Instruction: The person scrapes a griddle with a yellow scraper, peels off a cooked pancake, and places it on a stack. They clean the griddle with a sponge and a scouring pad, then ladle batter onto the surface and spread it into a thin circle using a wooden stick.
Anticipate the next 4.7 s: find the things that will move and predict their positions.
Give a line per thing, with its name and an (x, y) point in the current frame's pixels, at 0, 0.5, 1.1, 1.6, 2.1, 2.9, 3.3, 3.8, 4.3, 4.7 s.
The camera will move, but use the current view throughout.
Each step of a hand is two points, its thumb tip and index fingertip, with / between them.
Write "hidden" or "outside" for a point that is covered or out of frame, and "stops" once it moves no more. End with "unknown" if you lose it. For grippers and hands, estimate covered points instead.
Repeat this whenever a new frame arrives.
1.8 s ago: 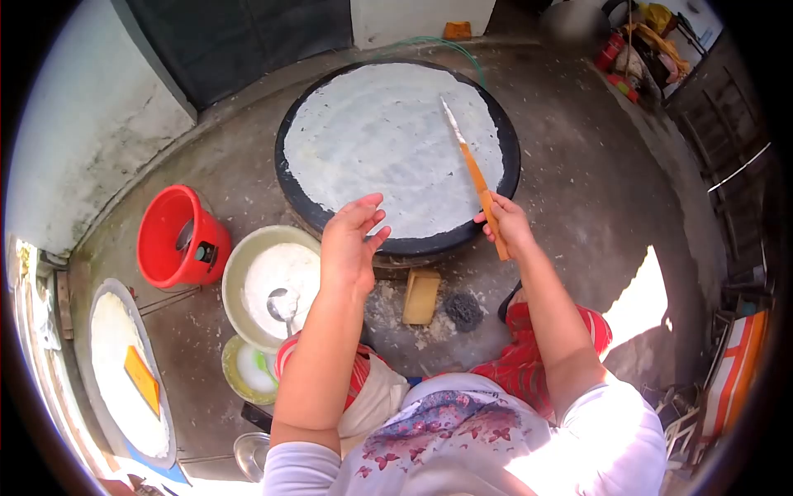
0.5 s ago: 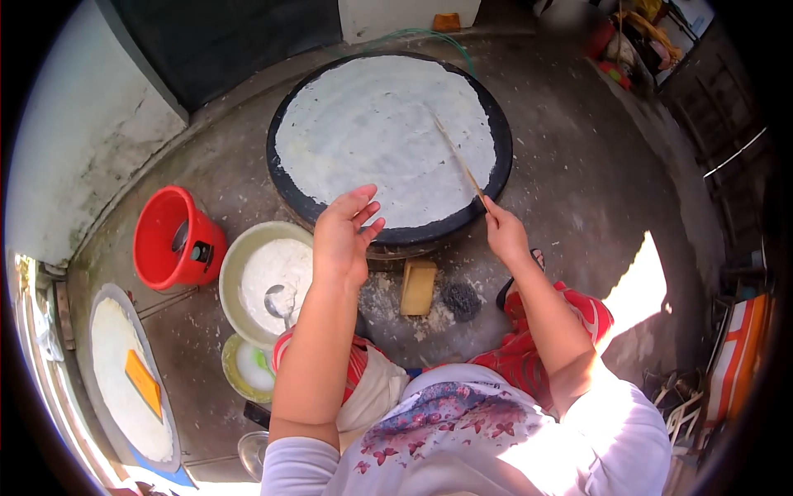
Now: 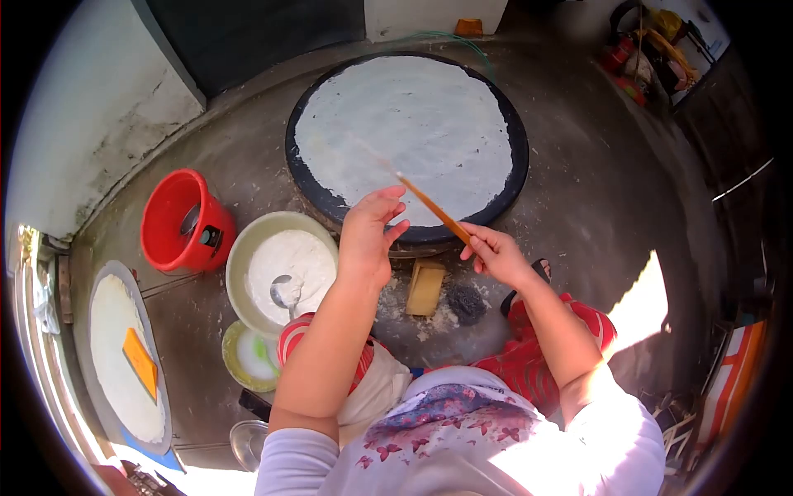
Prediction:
wooden spreading stick: (424, 201) (389, 157) (356, 120) (399, 139) (311, 256) (311, 266) stops
yellow scraper: (141, 362) (141, 362) (141, 362) (141, 362) (141, 362) (141, 362) (138, 356) (116, 337) (369, 309) (500, 170)
left hand: (393, 198)/(399, 191) (398, 199)/(403, 188) (389, 193)/(396, 183) (386, 196)/(394, 184) (383, 198)/(390, 187) (159, 294)/(143, 289) (154, 373)/(155, 382) (113, 374)/(108, 366) (321, 348)/(326, 323) (309, 359)/(272, 329)
right hand: (468, 246)/(454, 232) (412, 182)/(402, 172) (371, 150)/(371, 141) (403, 164)/(399, 155) (338, 281)/(332, 269) (428, 333)/(424, 325) (423, 335)/(420, 326) (410, 321)/(406, 311) (403, 299)/(403, 269) (510, 176)/(514, 173)

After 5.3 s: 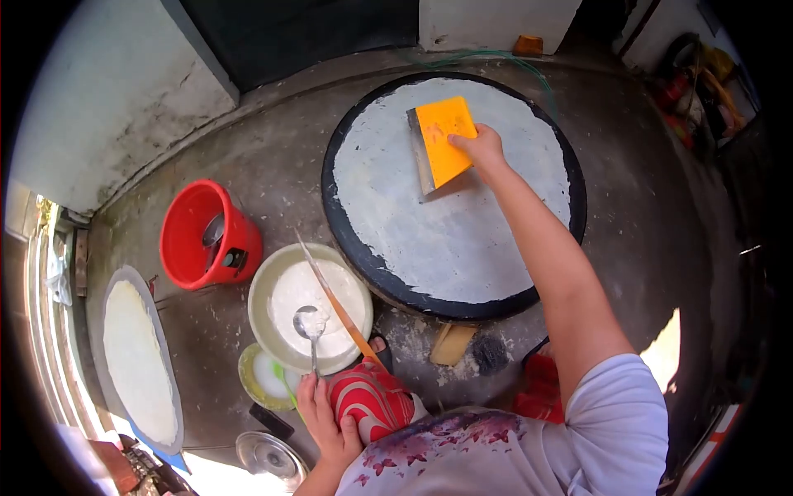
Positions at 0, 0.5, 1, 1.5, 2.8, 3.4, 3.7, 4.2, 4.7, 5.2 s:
yellow scraper: (442, 144) (485, 135) (589, 190) (553, 115) (314, 253) (604, 215) (561, 289) (457, 361) (377, 317) (318, 270)
left hand: (351, 413)/(322, 382) (347, 405)/(322, 374) (358, 391)/(336, 361) (364, 358)/(346, 334) (344, 399)/(323, 373) (333, 433)/(321, 407) stops
right hand: (452, 139)/(465, 132) (497, 136)/(512, 126) (601, 189)/(616, 176) (565, 119)/(574, 101) (321, 225)/(314, 226) (609, 215)/(618, 213) (563, 291)/(575, 288) (487, 373)/(480, 362) (409, 331)/(401, 320) (346, 285)/(342, 277)

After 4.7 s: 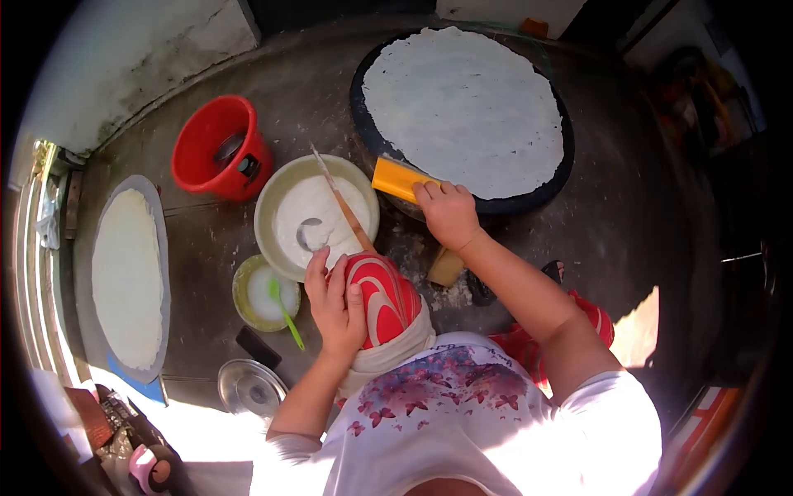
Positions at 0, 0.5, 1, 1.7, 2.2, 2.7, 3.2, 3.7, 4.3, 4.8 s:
yellow scraper: (403, 181) (352, 145) (343, 85) (428, 107) (437, 112) (430, 108) (446, 165) (471, 270) (516, 254) (507, 254)
left hand: (353, 285)/(343, 260) (353, 283)/(346, 257) (357, 285)/(344, 255) (361, 285)/(349, 256) (367, 284)/(355, 257) (367, 283)/(354, 258) (350, 240)/(319, 207) (393, 255)/(392, 245) (235, 279)/(235, 269) (231, 301)/(226, 301)
right hand: (428, 202)/(423, 189) (372, 162)/(370, 154) (356, 111)/(356, 107) (436, 100)/(445, 98) (445, 105)/(455, 105) (436, 101)/(453, 100) (468, 166)/(468, 151) (507, 276)/(506, 255) (543, 260)/(544, 241) (527, 257)/(529, 243)

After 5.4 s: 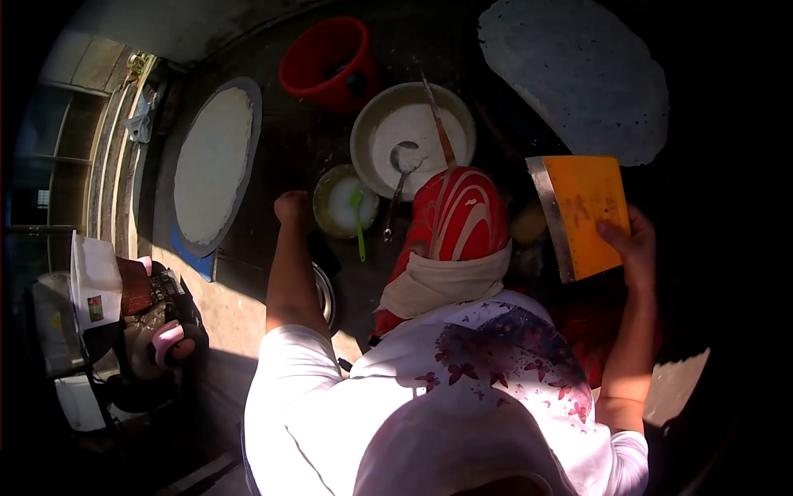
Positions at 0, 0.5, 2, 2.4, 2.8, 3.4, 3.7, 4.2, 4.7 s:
yellow scraper: (579, 216) (576, 217) (579, 215) (562, 238) (562, 231) (576, 211) (586, 172) (595, 113) (652, 112)
large thin pancake: (575, 77) (575, 77) (575, 77) (575, 77) (584, 72) (597, 62) (603, 66) (609, 51) (634, 20)
left hand: (302, 193)/(306, 198) (304, 192)/(305, 188) (467, 215)/(477, 202) (548, 164)/(575, 156) (542, 113)/(542, 112) (568, 50)/(565, 46) (592, 57)/(594, 55) (603, 23)/(604, 19) outside
right hand: (601, 224)/(605, 210) (599, 225)/(603, 212) (602, 228)/(606, 216) (576, 263)/(582, 251) (579, 258)/(581, 248) (588, 240)/(593, 229) (596, 202)/(602, 187) (602, 130)/(604, 126) (665, 139)/(668, 129)

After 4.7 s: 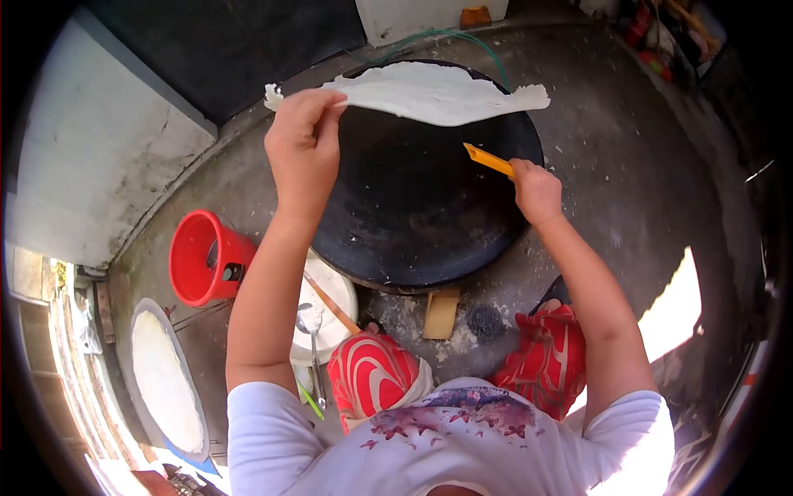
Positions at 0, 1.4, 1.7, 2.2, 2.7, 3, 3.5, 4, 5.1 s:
yellow scraper: (489, 160) (276, 220) (184, 257) (162, 381) (250, 319) (283, 288) (192, 366) (184, 413) (179, 415)
large thin pancake: (415, 95) (181, 269) (171, 264) (120, 370) (167, 385) (168, 385) (166, 379) stops
left hand: (335, 109)/(338, 100) (101, 332)/(93, 341) (99, 321)/(97, 317) (133, 446)/(122, 438) (192, 426)/(189, 422) (195, 418)/(191, 415) (222, 389)/(223, 377) (190, 424)/(190, 421) (188, 399)/(189, 401)
right hand: (516, 177)/(515, 165) (257, 110)/(257, 18) (141, 192)/(145, 184) (109, 350)/(97, 341) (225, 260)/(209, 241) (262, 230)/(268, 211) (202, 346)/(207, 337) (330, 308)/(334, 302) (371, 331)/(375, 328)

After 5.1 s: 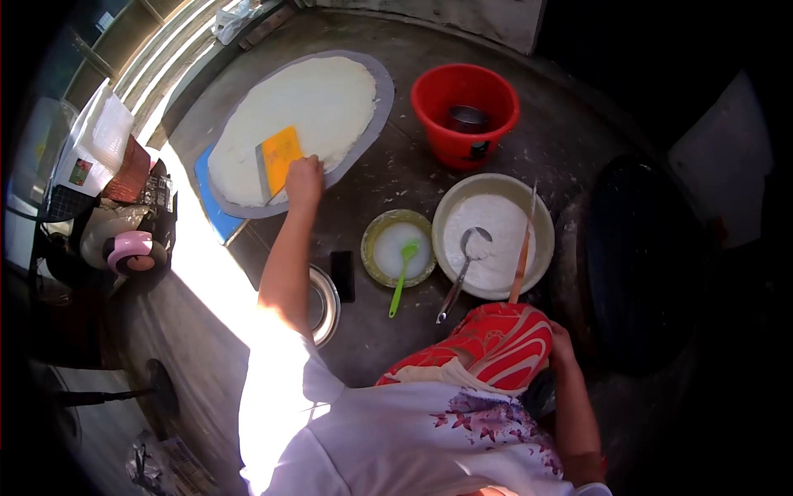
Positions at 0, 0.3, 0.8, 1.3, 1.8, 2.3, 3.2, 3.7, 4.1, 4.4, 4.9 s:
wooden spreading stick: (523, 254) (523, 254) (527, 257) (675, 252) (622, 227) (581, 274) (629, 280) (627, 285) (619, 294) (594, 302) (574, 280)
left hand: (319, 166)/(315, 168) (320, 166)/(319, 167) (413, 221)/(415, 202) (441, 292)/(445, 279) (559, 290)/(554, 259) (607, 296)/(608, 301) (620, 308)/(618, 318) (619, 312)/(617, 321) (618, 309)/(617, 320) (616, 310)/(618, 316) (612, 327)/(612, 329)
right hand: (541, 321)/(537, 321) (535, 320)/(530, 321) (503, 300)/(508, 301) (665, 286)/(676, 269) (620, 294)/(615, 286) (566, 370)/(561, 373) (587, 356)/(587, 351) (592, 329)/(591, 329) (593, 336)/(587, 337) (533, 383)/(531, 388) (511, 403)/(511, 398)

